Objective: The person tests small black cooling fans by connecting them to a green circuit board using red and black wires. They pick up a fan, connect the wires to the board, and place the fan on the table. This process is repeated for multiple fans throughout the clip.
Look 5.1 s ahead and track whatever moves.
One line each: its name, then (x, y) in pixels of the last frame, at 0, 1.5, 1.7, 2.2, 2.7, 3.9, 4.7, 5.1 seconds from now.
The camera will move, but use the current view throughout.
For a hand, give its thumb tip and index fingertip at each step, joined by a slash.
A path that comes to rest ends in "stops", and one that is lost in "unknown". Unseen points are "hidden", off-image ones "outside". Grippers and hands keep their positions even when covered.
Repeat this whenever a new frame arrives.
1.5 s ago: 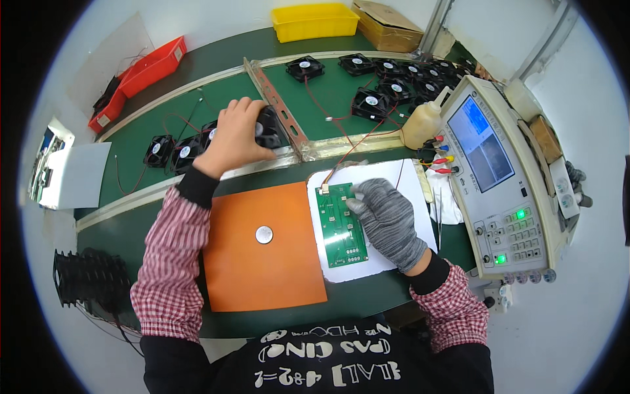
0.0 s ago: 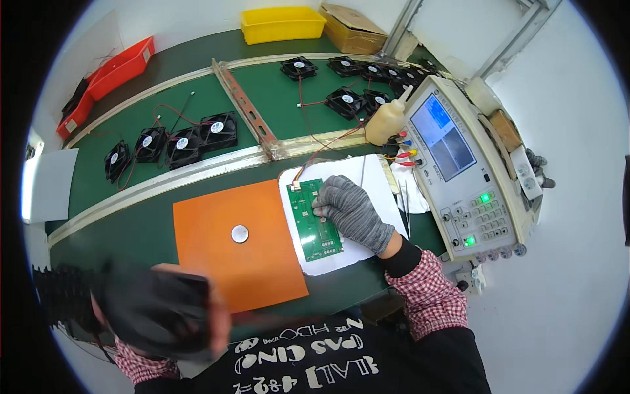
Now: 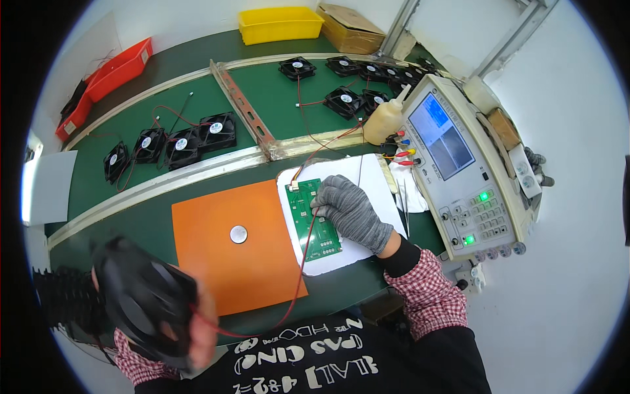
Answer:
small black cooling fan: (146, 300) (304, 71) stops
small black cooling fan: (217, 130) (217, 130) (230, 134) (254, 257) (209, 233) (120, 292) (328, 68) (328, 68)
small black cooling fan: (183, 147) (183, 147) (183, 147) (183, 147) (183, 147) (183, 147) (233, 158) (301, 314)
left hand: (148, 341)/(203, 282) (271, 114)/(262, 77) (235, 155)/(233, 102) (248, 282)/(278, 277) (209, 270)/(223, 259) (146, 322)/(185, 326) (235, 185)/(238, 124) (283, 316)/(321, 317)
right hand: (317, 214)/(318, 206) (306, 227)/(308, 217) (309, 220)/(308, 214) (312, 240)/(296, 231) (323, 223)/(309, 212) (319, 215)/(318, 206) (321, 201)/(325, 185) (311, 254)/(288, 232)

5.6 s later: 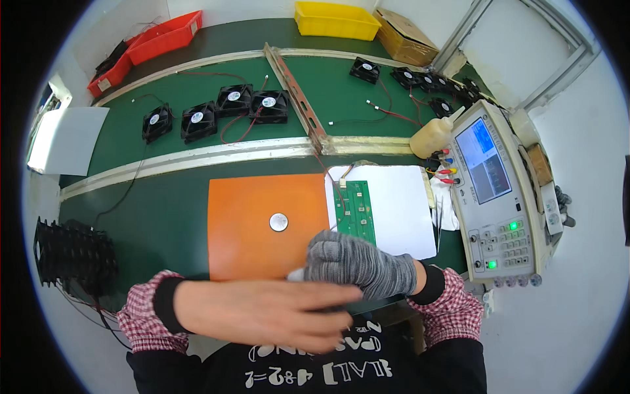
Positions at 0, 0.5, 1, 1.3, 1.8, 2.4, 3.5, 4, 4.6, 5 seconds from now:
small black cooling fan: (330, 320) (281, 226) (290, 229) (290, 229) (204, 307) (365, 110) (401, 78) stops
small black cooling fan: (270, 105) (270, 105) (270, 105) (270, 105) (270, 105) (270, 105) (279, 225) (288, 224) (231, 307) (266, 320)
left hand: (296, 319)/(325, 319) (262, 222)/(294, 210) (295, 264)/(294, 196) (292, 263)/(294, 198) (185, 277)/(244, 297) (343, 150)/(355, 78) (277, 208)/(269, 186) (296, 255)/(296, 195) (226, 315)/(257, 274) (258, 301)/(227, 298)
right hand: (327, 284)/(301, 259) (366, 210)/(364, 201) (363, 216)/(364, 205) (358, 216)/(363, 208) (357, 216)/(363, 210) (370, 204)/(373, 197) (365, 210)/(364, 200) (363, 212)/(366, 205) (361, 216)/(362, 207) (360, 216)/(364, 208)

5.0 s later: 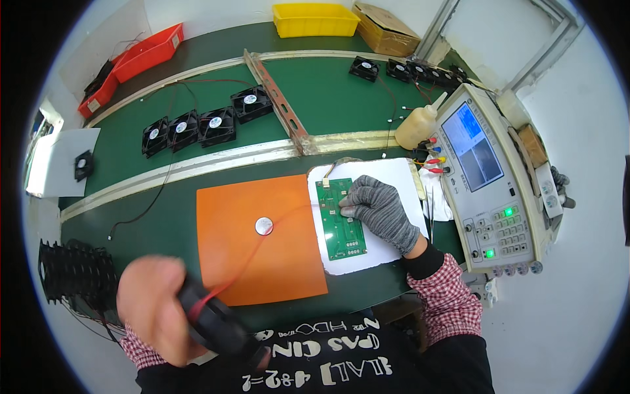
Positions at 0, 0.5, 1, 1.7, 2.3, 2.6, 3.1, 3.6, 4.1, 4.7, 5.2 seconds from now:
small black cooling fan: (219, 325) (329, 87) (370, 65) (370, 65) (370, 65) (370, 65) (370, 65) (370, 65) (370, 65) hidden hidden
small black cooling fan: (251, 103) (251, 103) (255, 172) (263, 232) (175, 301) (219, 277) (317, 65) stops
small black cooling fan: (217, 126) (217, 126) (217, 126) (217, 126) (217, 126) (217, 126) (264, 124) (189, 189) (259, 236) (229, 280) (198, 299)
left hand: (233, 308)/(196, 305) (294, 110)/(273, 63) (281, 251)/(320, 239) (289, 266)/(272, 200) (200, 311)/(241, 285) (253, 283)/(229, 270) (269, 150)/(268, 104) (199, 207)/(210, 189) (266, 248)/(258, 194) (258, 304)/(233, 252) (236, 280)/(205, 226)
right hand: (344, 214)/(347, 205) (352, 198)/(356, 188) (349, 224)/(336, 210) (350, 211)/(348, 203) (346, 212)/(348, 203) (346, 212)/(350, 203) (356, 193)/(369, 170) (359, 203)/(354, 196) (348, 210)/(347, 204) (349, 211)/(350, 204) (349, 211)/(355, 206)

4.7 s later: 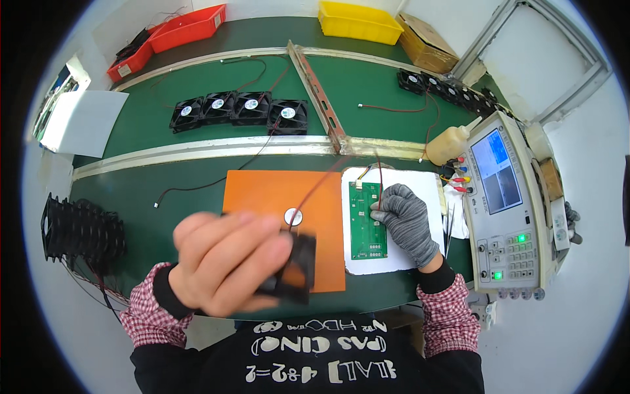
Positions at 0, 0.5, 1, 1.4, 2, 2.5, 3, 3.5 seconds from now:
small black cooling fan: (283, 264) (256, 281) (386, 78) stops
small black cooling fan: (287, 116) (287, 116) (299, 117) (287, 101) (299, 227) (279, 336) (272, 307) (436, 85)
left hand: (288, 292)/(279, 237) (278, 265)/(254, 207) (298, 128)/(306, 95) (292, 114)/(243, 75) (302, 257)/(300, 193) (285, 346)/(298, 279) (243, 286)/(182, 289) (315, 129)/(302, 74)
right hand: (374, 216)/(376, 208) (374, 216)/(381, 211) (384, 205)/(398, 177) (385, 290)/(378, 281) (380, 210)/(377, 199) (376, 213)/(373, 206) (374, 215)/(371, 208) (384, 201)/(388, 193)

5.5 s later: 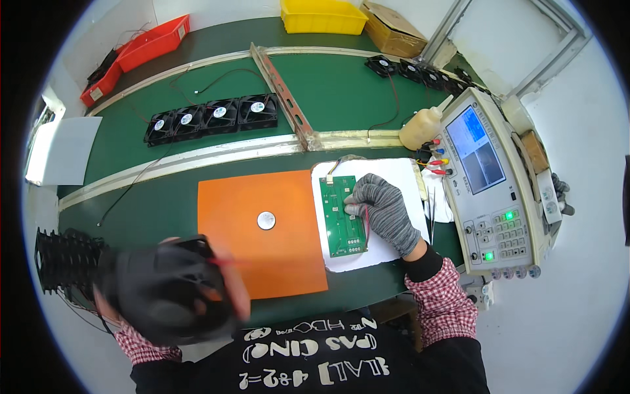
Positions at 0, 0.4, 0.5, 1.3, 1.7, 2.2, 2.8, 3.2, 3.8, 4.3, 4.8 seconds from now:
small black cooling fan: (169, 291) (331, 86) (342, 60) stops
small black cooling fan: (258, 111) (258, 111) (258, 111) (214, 182) (272, 226) (252, 335) (276, 250) (350, 66) stops
small black cooling fan: (220, 115) (220, 115) (220, 115) (220, 115) (220, 115) (220, 115) (220, 115) (289, 135) (240, 181) (270, 223) (176, 293)
left hand: (241, 304)/(242, 270) (304, 134)/(293, 68) (280, 118)/(262, 71) (234, 211)/(204, 149) (285, 262)/(278, 195) (263, 333)/(256, 281) (291, 270)/(258, 184) (284, 165)/(280, 158) (230, 220)/(228, 217) (288, 250)/(282, 191) (212, 301)/(223, 266)
right hand: (347, 211)/(349, 201) (355, 197)/(359, 191) (355, 194)/(363, 180) (355, 203)/(353, 194) (346, 210)/(350, 201) (347, 212)/(349, 201) (347, 206)/(350, 200) (361, 196)/(369, 169) (355, 200)/(354, 194) (348, 211)/(349, 201) (347, 210)/(349, 201)

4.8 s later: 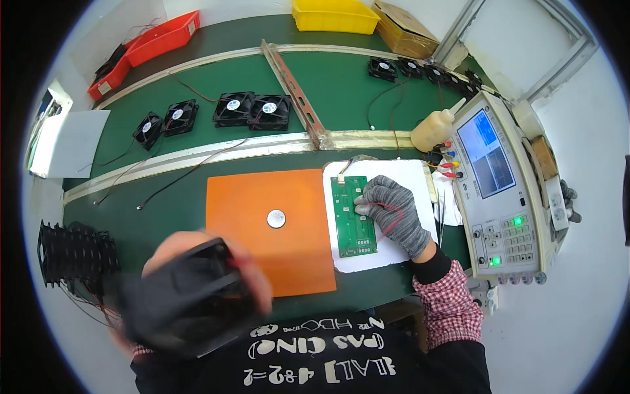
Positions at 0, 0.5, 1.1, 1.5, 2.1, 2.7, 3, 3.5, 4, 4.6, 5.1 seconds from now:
small black cooling fan: (187, 298) (346, 72) (375, 63) (375, 63) (375, 63) (375, 63) (375, 63) hidden hidden hidden hidden
small black cooling fan: (270, 111) (242, 117) (204, 127) (263, 220) (278, 296) (370, 150) (350, 65) stops
small black cooling fan: (234, 108) (234, 108) (234, 108) (234, 108) (234, 108) (234, 108) (269, 110) (249, 217) (267, 217) (242, 332) (292, 238)
left hand: (221, 304)/(233, 268) (317, 124)/(312, 52) (234, 133)/(172, 98) (255, 210)/(251, 184) (274, 314)/(268, 255) (331, 192)/(331, 101) (268, 134)/(268, 83) (229, 217)/(259, 201) (242, 206)/(259, 178) (254, 355)/(256, 281) (306, 266)/(268, 153)
right hand: (356, 211)/(358, 202) (367, 198)/(370, 192) (372, 299)/(361, 291) (363, 204)/(358, 188) (360, 208)/(353, 198) (367, 205)/(364, 200) (375, 193)/(383, 175) (364, 216)/(354, 204) (361, 206)/(362, 200) stops

